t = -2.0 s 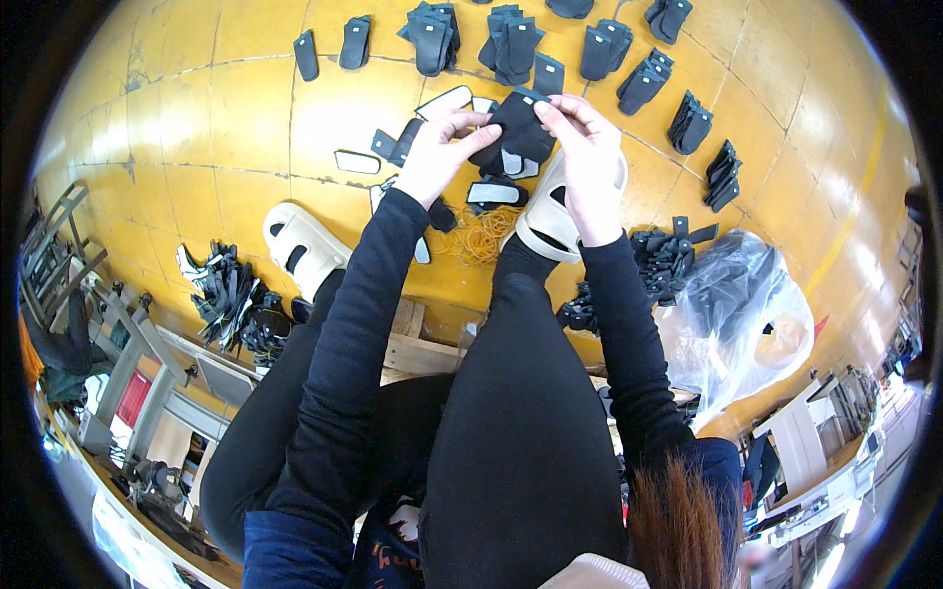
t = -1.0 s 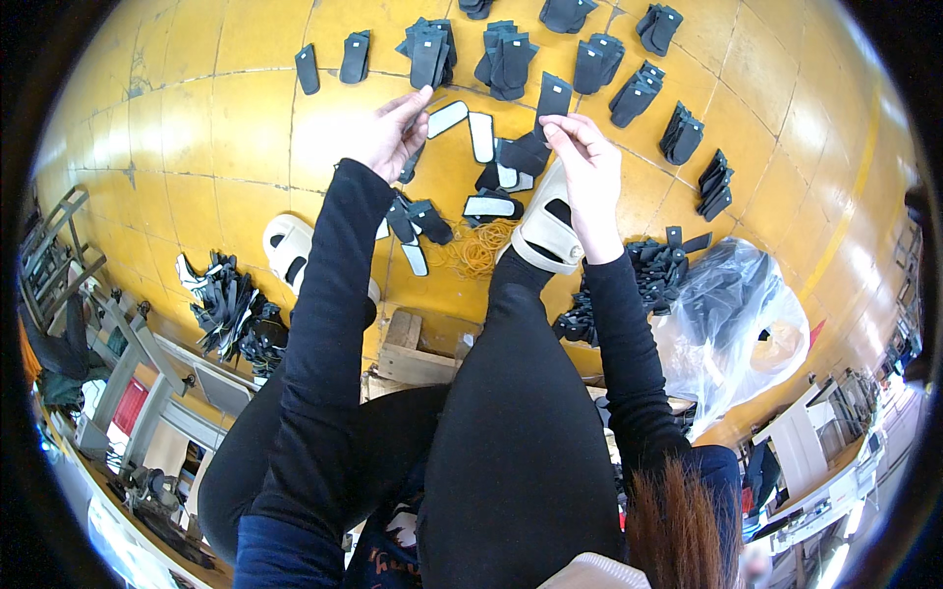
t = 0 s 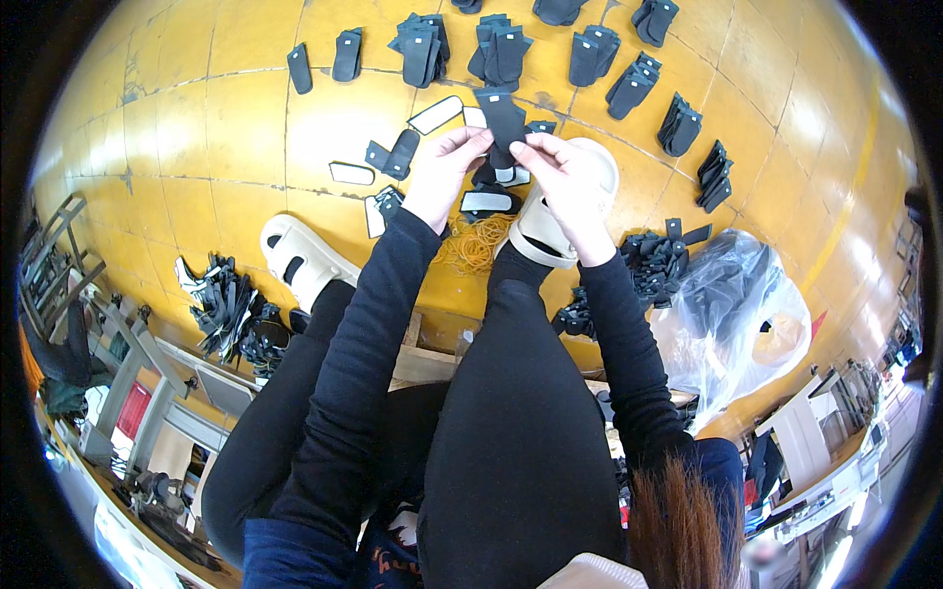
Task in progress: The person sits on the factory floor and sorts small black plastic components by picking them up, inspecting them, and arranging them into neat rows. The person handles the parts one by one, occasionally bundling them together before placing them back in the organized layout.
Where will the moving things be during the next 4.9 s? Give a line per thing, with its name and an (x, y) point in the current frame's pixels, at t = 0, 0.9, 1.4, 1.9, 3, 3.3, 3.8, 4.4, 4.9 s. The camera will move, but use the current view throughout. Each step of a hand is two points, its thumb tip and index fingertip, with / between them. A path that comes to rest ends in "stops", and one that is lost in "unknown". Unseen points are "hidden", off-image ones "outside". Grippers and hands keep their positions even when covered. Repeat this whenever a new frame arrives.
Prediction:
black flat piece with small label: (505, 122) (702, 186) (697, 54) (563, 0) (563, 7) (560, 7) (563, 2) (551, 9) (551, 9)
black flat piece with small label: (494, 112) (481, 137) (487, 145) (491, 147) (486, 146) (487, 150) (486, 147) (487, 148) (480, 134)
left hand: (487, 132)/(495, 135) (467, 144)/(472, 139) (473, 151)/(478, 146) (480, 156)/(484, 149) (473, 151)/(479, 149) (475, 155)/(481, 153) (472, 153)/(478, 149) (474, 155)/(480, 152) (470, 146)/(472, 140)
right hand: (517, 152)/(516, 142) (689, 199)/(683, 194) (682, 84)/(674, 79) (575, 12)/(562, 22) (565, 17)/(558, 17) (561, 12)/(553, 12) (542, 7)/(538, 8) (554, 31)/(551, 34) (514, 116)/(508, 124)

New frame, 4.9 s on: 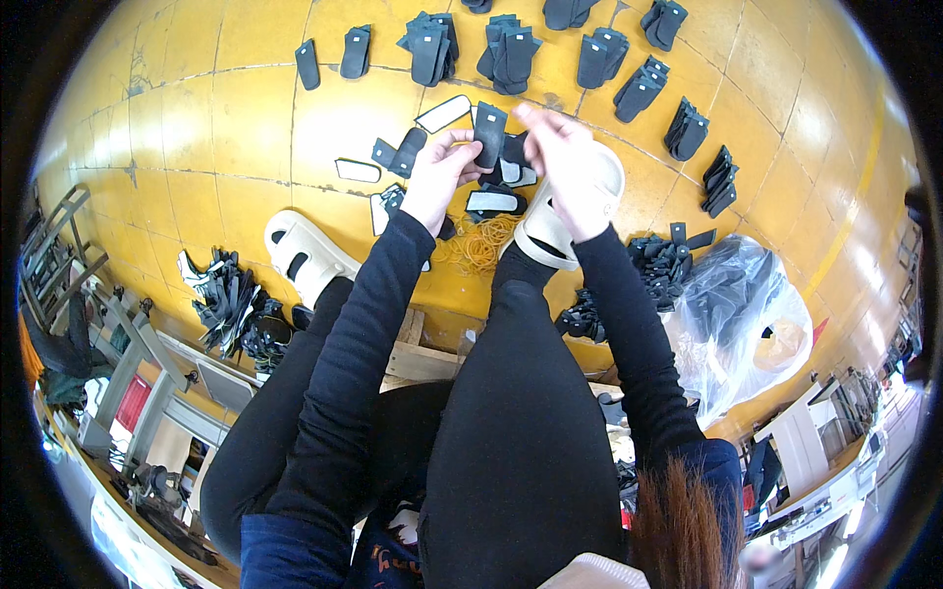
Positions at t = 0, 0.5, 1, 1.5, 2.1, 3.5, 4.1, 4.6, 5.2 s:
black flat piece with small label: (488, 134) (584, 62) hidden hidden hidden hidden hidden hidden hidden
black flat piece with white backing: (443, 113) (443, 113) (443, 113) (443, 113) (443, 113) (445, 114) (447, 153) (464, 150) (486, 149)
black flat piece with white backing: hidden hidden hidden hidden hidden (522, 150) (535, 140) (538, 144) (555, 112)
left hand: (477, 146)/(479, 140) (478, 145)/(484, 141) (481, 153)/(486, 149) (470, 151)/(476, 148) (476, 154)/(482, 149) (443, 133)/(429, 109) (437, 146)/(446, 137) (457, 148)/(450, 121) (470, 155)/(464, 144)
right hand: (522, 117)/(516, 125) (594, 77)/(590, 75) (640, 6)/(657, 2) (554, 28)/(551, 7) (599, 0)/outside (542, 139)/(541, 126) (564, 139)/(566, 121) (560, 141)/(565, 131) (577, 122)/(577, 119)

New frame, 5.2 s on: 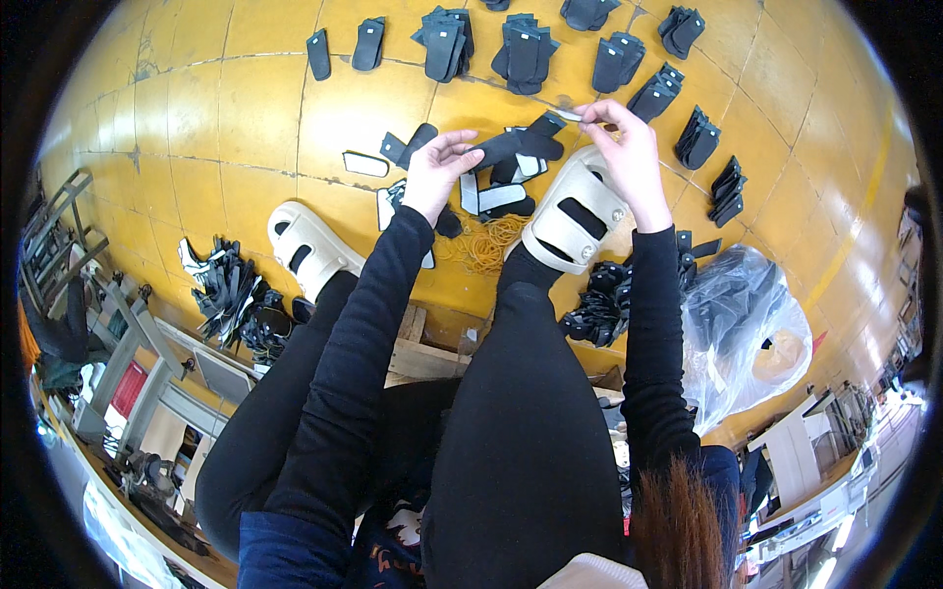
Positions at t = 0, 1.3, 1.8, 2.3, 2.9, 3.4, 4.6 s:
black flat piece with white backing: (497, 149) (494, 138) (536, 135) (669, 144) (618, 70) hidden hidden
black flat piece with white backing: (418, 143) (418, 143) (418, 143) (428, 148) (423, 150) (451, 159) (469, 147)
left hand: (480, 153)/(474, 143) (480, 156)/(481, 136) (476, 153)/(477, 134) (430, 154)/(415, 125) (421, 133)/(422, 119) (435, 131)/(455, 122) (472, 147)/(476, 134)
right hand: (590, 126)/(590, 122) outside (551, 155)/(549, 140) (668, 162)/(672, 157) (623, 90)/(630, 74) (555, 154)/(545, 116) (561, 137)/(554, 123)

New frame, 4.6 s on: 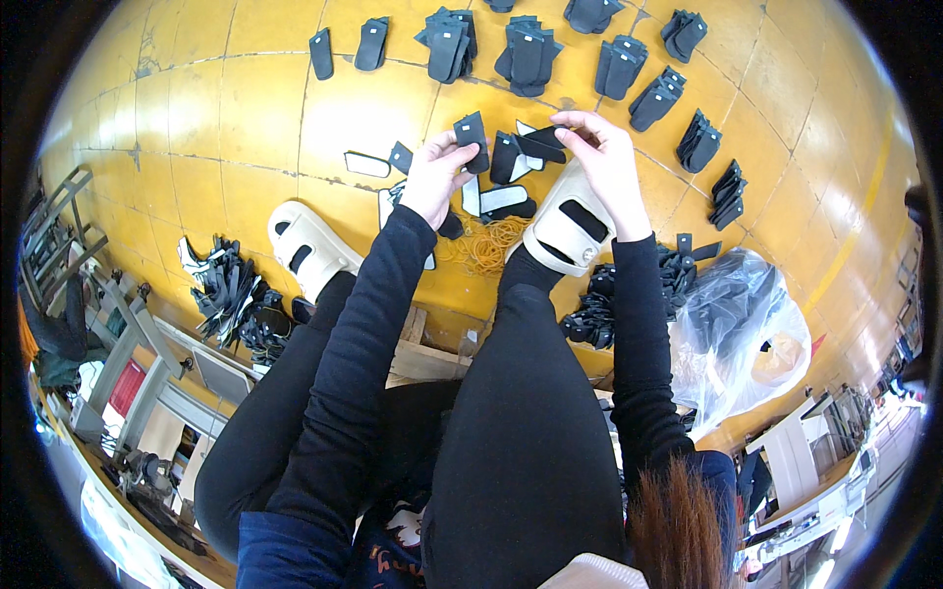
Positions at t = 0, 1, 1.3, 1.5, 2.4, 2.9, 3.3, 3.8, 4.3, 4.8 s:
black flat piece with white backing: (471, 143) (668, 75) (747, 186) (727, 194) stops
black flat piece with small label: hidden hidden hidden (525, 144) (523, 150) (509, 153) (520, 111) (538, 99) (646, 73) (582, 9)
black flat piece with white backing: hidden hidden hidden hidden (515, 162) (520, 160) (538, 132) (527, 159) (504, 149) (500, 144)
left hand: (475, 143)/(478, 131) (491, 166)/(494, 150) (487, 172)/(487, 156) (486, 171)/(487, 153) (507, 164)/(507, 154) (512, 168)/(510, 155) (515, 159)/(508, 142) (523, 154)/(523, 132) (503, 158)/(502, 148) (492, 164)/(489, 153)
right hand: (563, 134)/(556, 121) (683, 86)/(683, 81) (762, 186)/(755, 184) (737, 183)/(743, 186) (540, 157)/(532, 134) (531, 145)/(522, 136) (546, 106)/(537, 93) (567, 97)/(561, 81) (669, 86)/(672, 72) (614, 8)/outside

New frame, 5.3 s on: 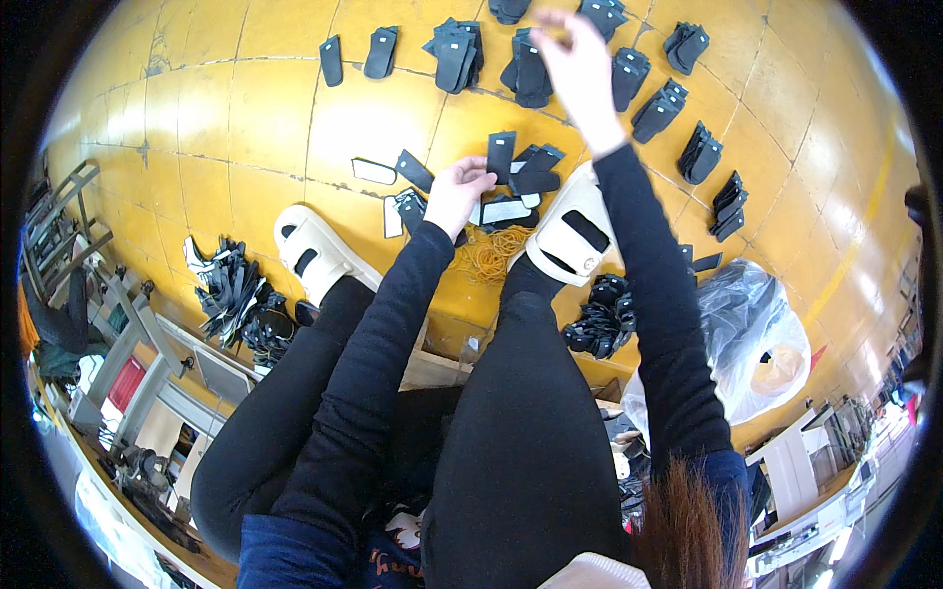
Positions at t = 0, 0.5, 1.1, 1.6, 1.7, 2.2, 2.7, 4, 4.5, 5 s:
black flat piece with white backing: (500, 156) (579, 147) (629, 117) (692, 49) stops
black flat piece with small label: (414, 169) (414, 169) (417, 172) (479, 137) (493, 134) (511, 163) (522, 144) hidden hidden hidden
black flat piece with white backing: (374, 171) (374, 171) (374, 171) (374, 171) (374, 171) (374, 171) (374, 171) (374, 171) (374, 175) (395, 172)
left hand: (494, 177)/(493, 165) (493, 170)/(489, 149) (423, 178)/(397, 153) (461, 139)/(448, 140) (474, 144)/(460, 143) (503, 173)/(505, 143) (494, 152)/(485, 115) (417, 155)/(406, 142) (386, 166)/(361, 180) (390, 168)/(387, 164)
right hand: (536, 41)/(544, 21) (579, 159)/(584, 153) (630, 127)/(631, 117) (692, 53)/(705, 44) (696, 54)/(710, 46) (547, 168)/(543, 151) (539, 154)/(539, 152) outside (523, 113)/(529, 102) (471, 176)/(472, 166)

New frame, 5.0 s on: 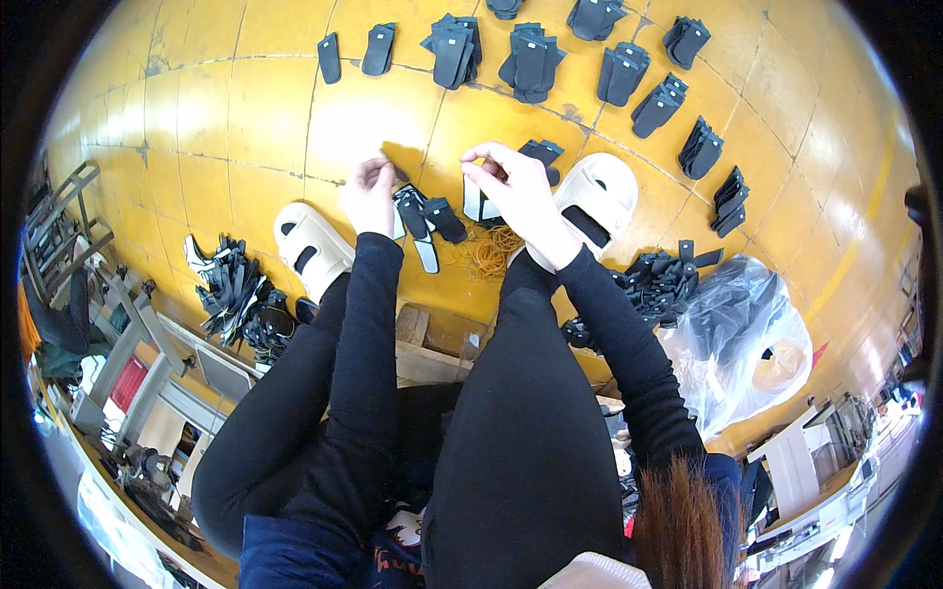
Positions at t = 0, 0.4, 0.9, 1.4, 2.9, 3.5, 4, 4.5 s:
black flat piece with white backing: (392, 168) (480, 138) (510, 134) (527, 133) (526, 107) (526, 106) (475, 100) (463, 102)
small stack of black flat pieces: (379, 49) (379, 49) (379, 49) (379, 43) (516, 143) (523, 146) (719, 72) (704, 63)
left hand: (389, 164)/(386, 161) (467, 149)/(452, 133) (422, 114)/(414, 101) (396, 48)/(368, 48) (521, 145)/(525, 131) (521, 150)/(529, 135) (490, 121)/(494, 98) (487, 131)/(482, 116)
right hand: (470, 172)/(470, 161) (492, 148)/(500, 143) (522, 145)/(523, 143) (533, 147)/(533, 147) (545, 139)/(543, 123) (534, 139)/(534, 127) (729, 67)/(731, 62) (635, 78)/(632, 61)

